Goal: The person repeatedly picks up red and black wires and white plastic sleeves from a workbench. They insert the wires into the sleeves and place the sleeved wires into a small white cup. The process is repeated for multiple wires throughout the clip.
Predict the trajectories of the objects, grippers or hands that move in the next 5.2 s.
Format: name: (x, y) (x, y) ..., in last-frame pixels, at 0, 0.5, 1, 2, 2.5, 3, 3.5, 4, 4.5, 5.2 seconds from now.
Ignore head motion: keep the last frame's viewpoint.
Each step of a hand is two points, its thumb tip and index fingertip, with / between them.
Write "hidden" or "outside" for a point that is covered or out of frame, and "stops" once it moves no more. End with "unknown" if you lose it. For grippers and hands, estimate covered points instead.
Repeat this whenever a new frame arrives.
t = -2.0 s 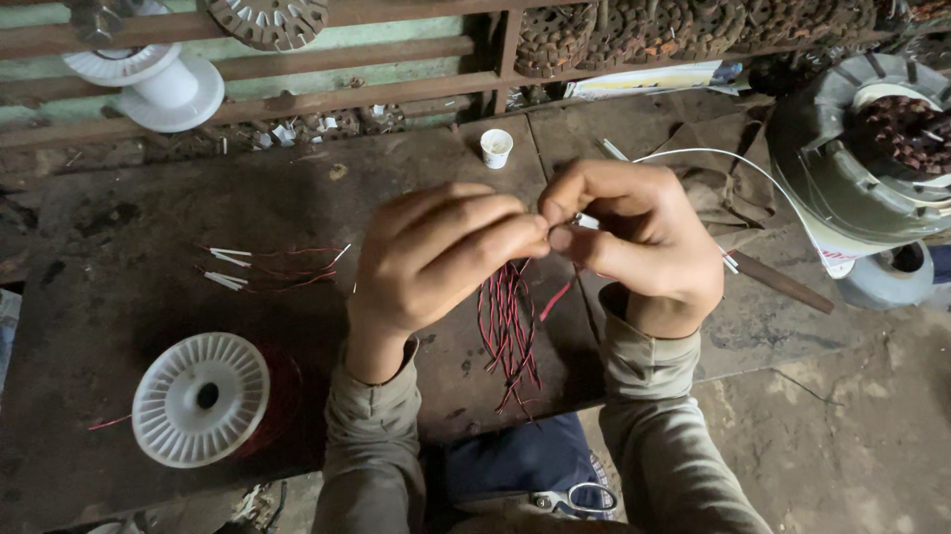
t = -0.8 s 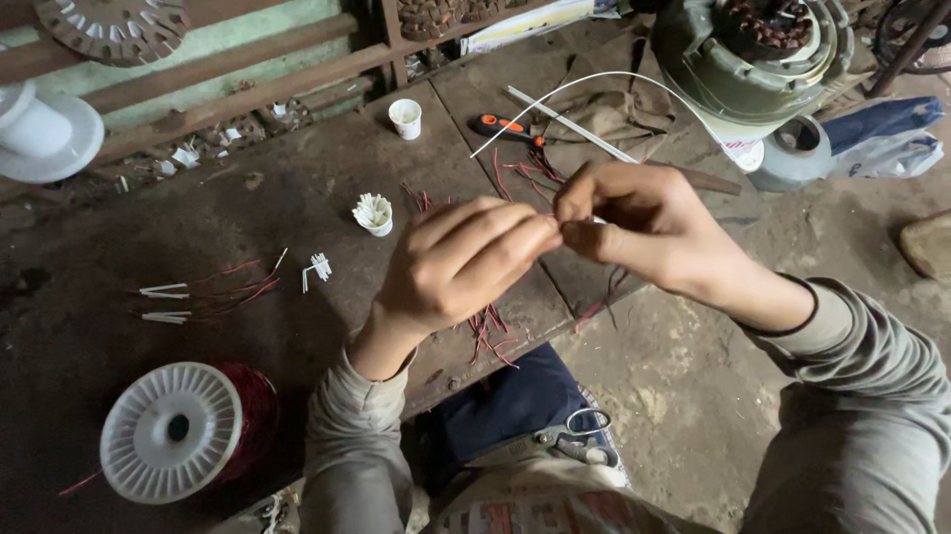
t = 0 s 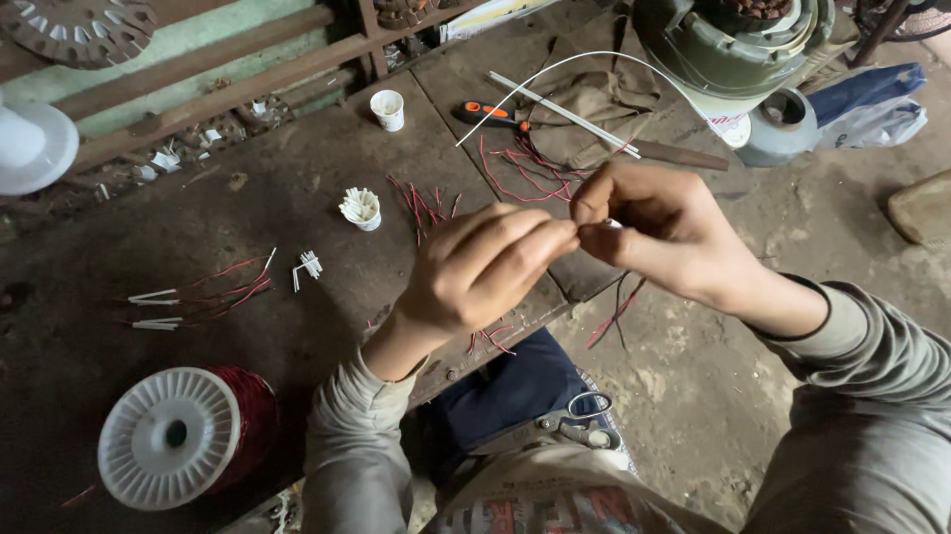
red and black wire bundle with white sleeves: (609, 228) (697, 198) (387, 236) (165, 240) stops
red and black twisted wires: hidden hidden hidden hidden hidden hidden hidden (385, 185) (351, 198) (391, 112)
left hand: (574, 245)/(566, 223) (551, 227)/(547, 251) (317, 215)/(333, 230) (89, 248)/(67, 276) (320, 282)/(302, 269) (409, 241)/(397, 226) (390, 236)/(381, 215) (395, 228)/(394, 212) (333, 211)/(324, 193) (258, 282)/(244, 281)
right hand: (598, 241)/(592, 230) (592, 241)/(589, 235) (391, 283)/(351, 246) (220, 224)/(244, 167) (445, 212)/(450, 201) (471, 206)/(475, 196) (450, 176)/(461, 164) (382, 179)/(383, 178) (358, 196)/(362, 196) (403, 120)/(410, 128)

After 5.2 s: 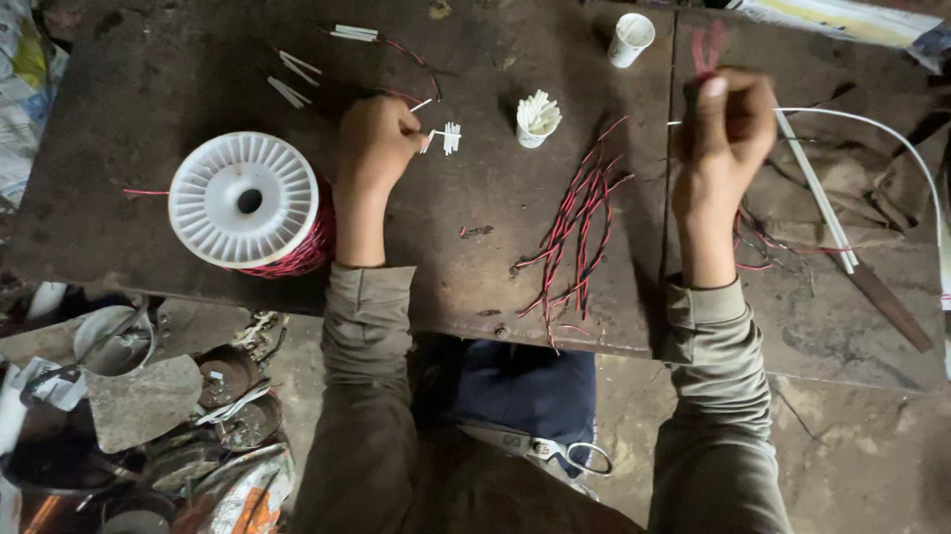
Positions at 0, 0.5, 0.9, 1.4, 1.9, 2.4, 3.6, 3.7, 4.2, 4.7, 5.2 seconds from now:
red and black twisted wires: (707, 67) (706, 76) (638, 105) (627, 110) (624, 107) (617, 105) (605, 113) (603, 115) (605, 116) stops
short white plastic sleeve: hidden hidden hidden hidden hidden (540, 120) (568, 87) (570, 88) (570, 95) (579, 121) (597, 139)
short white plastic sleeve: hidden hidden hidden hidden (535, 94) hidden (532, 64) (534, 65) (541, 72) (554, 92) (553, 89)
left hand: (427, 140)/(415, 130) (472, 137)/(464, 136) (568, 140)/(563, 129) (567, 125)/(560, 125) (539, 72)/(541, 55) (538, 130)/(538, 117) (540, 76)/(535, 72) (540, 76)/(536, 72) (546, 84)/(541, 79) (553, 109)/(552, 102) (579, 134)/(573, 129)
right hand: (713, 84)/(709, 98) (718, 88)/(714, 101) (647, 109)/(651, 117) (639, 116)/(644, 119) (632, 113)/(641, 115) (626, 112)/(626, 117) (611, 121)/(619, 124) (610, 123)/(619, 125) (614, 123)/(622, 123) (611, 127)/(618, 116) (618, 119)/(618, 110)

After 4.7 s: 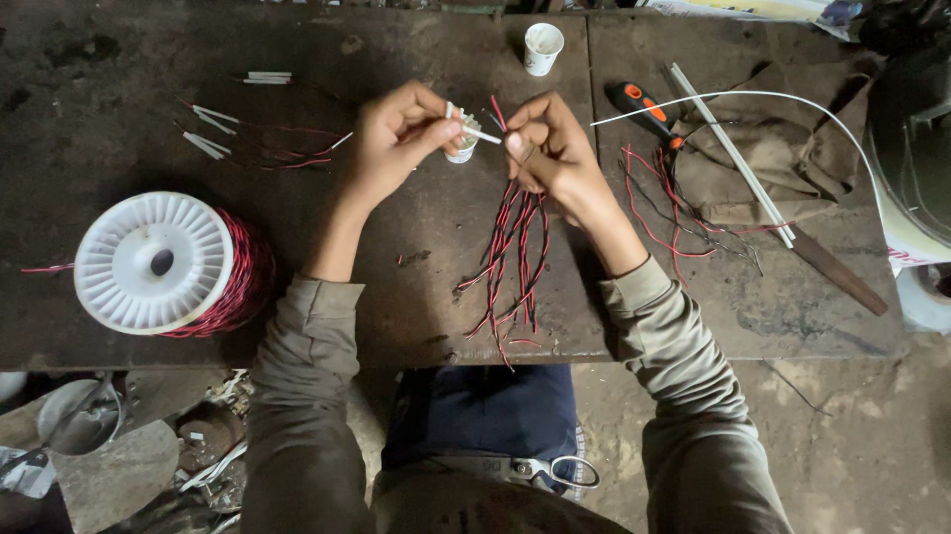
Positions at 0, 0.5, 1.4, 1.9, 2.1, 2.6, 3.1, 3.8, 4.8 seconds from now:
red and black twisted wires: (505, 131) (511, 128) (499, 136) (495, 143) (494, 143) (512, 136) (512, 135) (490, 145) (491, 154)
short white plastic sleeve: (480, 135) (500, 150) (486, 154) (480, 162) (477, 162) (488, 178) (486, 155) (476, 182) (472, 187)
short white plastic sleeve: (449, 111) (447, 107) (445, 101) (451, 109) (455, 112) (489, 147) (498, 137) (481, 159) (479, 165)
short white plastic sleeve: hidden hidden hidden hidden hidden hidden hidden (446, 107) (471, 136)
left hand: (451, 127)/(450, 120) (478, 149)/(472, 145) (446, 107)/(450, 93) (454, 115)/(456, 105) (459, 116)/(461, 112) (499, 160)/(498, 149) (440, 133)/(437, 121) (424, 97)/(417, 71) (450, 117)/(442, 88)
right hand: (509, 138)/(516, 125) (518, 128)/(517, 120) (504, 142)/(514, 127) (498, 149)/(511, 132) (497, 149)/(511, 131) (514, 130)/(514, 117) (513, 141)/(519, 117) (496, 153)/(495, 139) (496, 158)/(493, 136)

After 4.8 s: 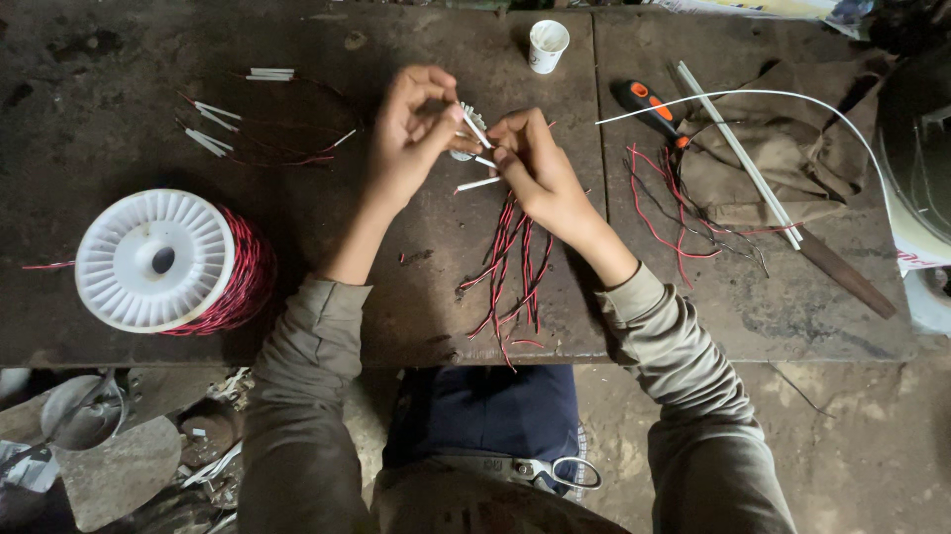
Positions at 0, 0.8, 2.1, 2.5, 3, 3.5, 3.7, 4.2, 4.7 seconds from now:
red and black twisted wires: (496, 151) (517, 146) (526, 144) (519, 145) (506, 142) (511, 147) (514, 151) (515, 118) hidden
short white plastic sleeve: (477, 184) hidden (492, 138) (498, 136) (493, 139) (495, 141) (495, 140) hidden hidden
short white plastic sleeve: (484, 162) hidden (507, 128) hidden hidden hidden hidden hidden hidden
short white plastic sleeve: (477, 132) (505, 134) (539, 113) (524, 119) (500, 127) (503, 135) (502, 134) hidden hidden
left hand: (456, 113)/(448, 83) (490, 131)/(460, 94) (479, 144)/(480, 130) (491, 146)/(496, 137) (481, 132)/(485, 103) (474, 122)/(481, 114) (477, 121)/(483, 113) (500, 138)/(497, 94) (572, 522)/outside
right hand: (501, 155)/(499, 133) (525, 133)/(518, 99) (526, 146)/(534, 81) (519, 154)/(522, 89) (507, 144)/(502, 118) (522, 145)/(518, 136) (524, 149)/(519, 141) (520, 133)/(516, 130) (699, 454)/(670, 413)

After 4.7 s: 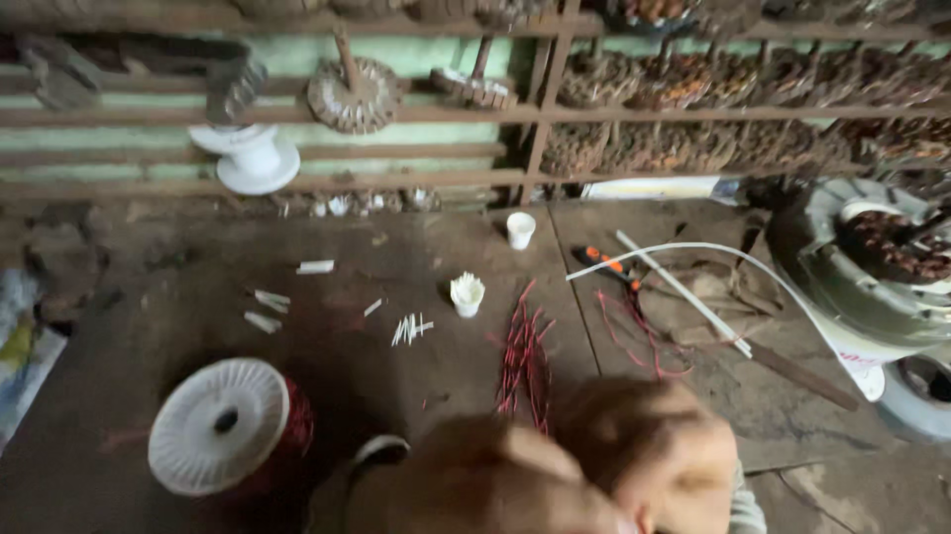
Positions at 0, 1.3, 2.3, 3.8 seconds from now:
left hand: outside/(599, 522) (526, 524)/(546, 519) (544, 348)/(549, 321) (529, 325)/(517, 283)
right hand: (639, 495)/(623, 479) (622, 450)/(609, 434) (561, 335)/(575, 324) (532, 330)/(536, 319)

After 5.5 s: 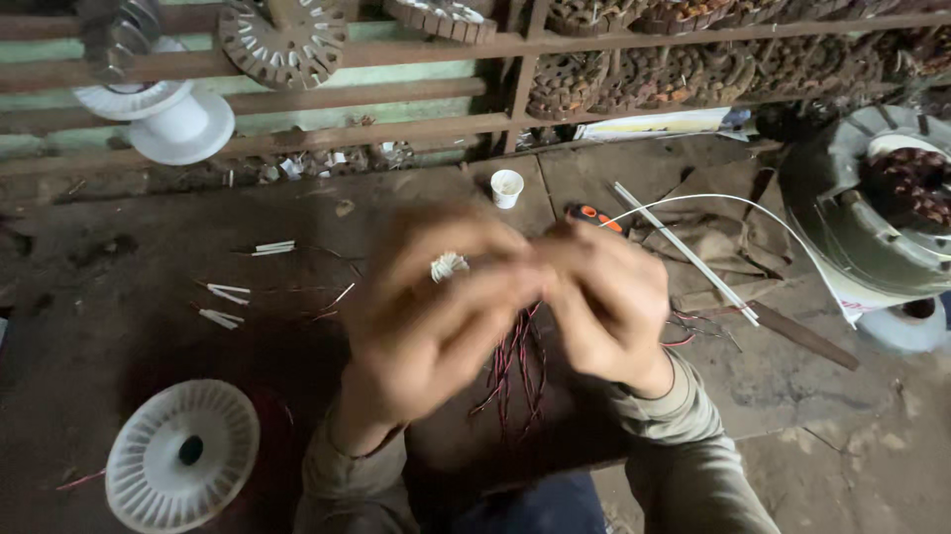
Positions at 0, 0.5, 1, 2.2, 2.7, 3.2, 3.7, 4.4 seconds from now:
red and black twisted wires: (568, 290) (500, 229) (505, 243) (644, 206) (558, 247) (537, 242) (574, 257) (567, 279)
left hand: (516, 296)/(514, 282) (469, 243)/(461, 217) (472, 237)/(469, 207) (497, 221)/(460, 204) (543, 242)/(536, 211) (538, 245)/(533, 262) (552, 272)/(544, 243) (515, 226)/(502, 197)
right hand: (550, 273)/(545, 261) (511, 242)/(506, 224) (506, 252)/(507, 233) (508, 238)/(525, 223) (581, 240)/(573, 241) (549, 248)/(559, 235) (566, 261)/(573, 248) (550, 204)/(547, 210)

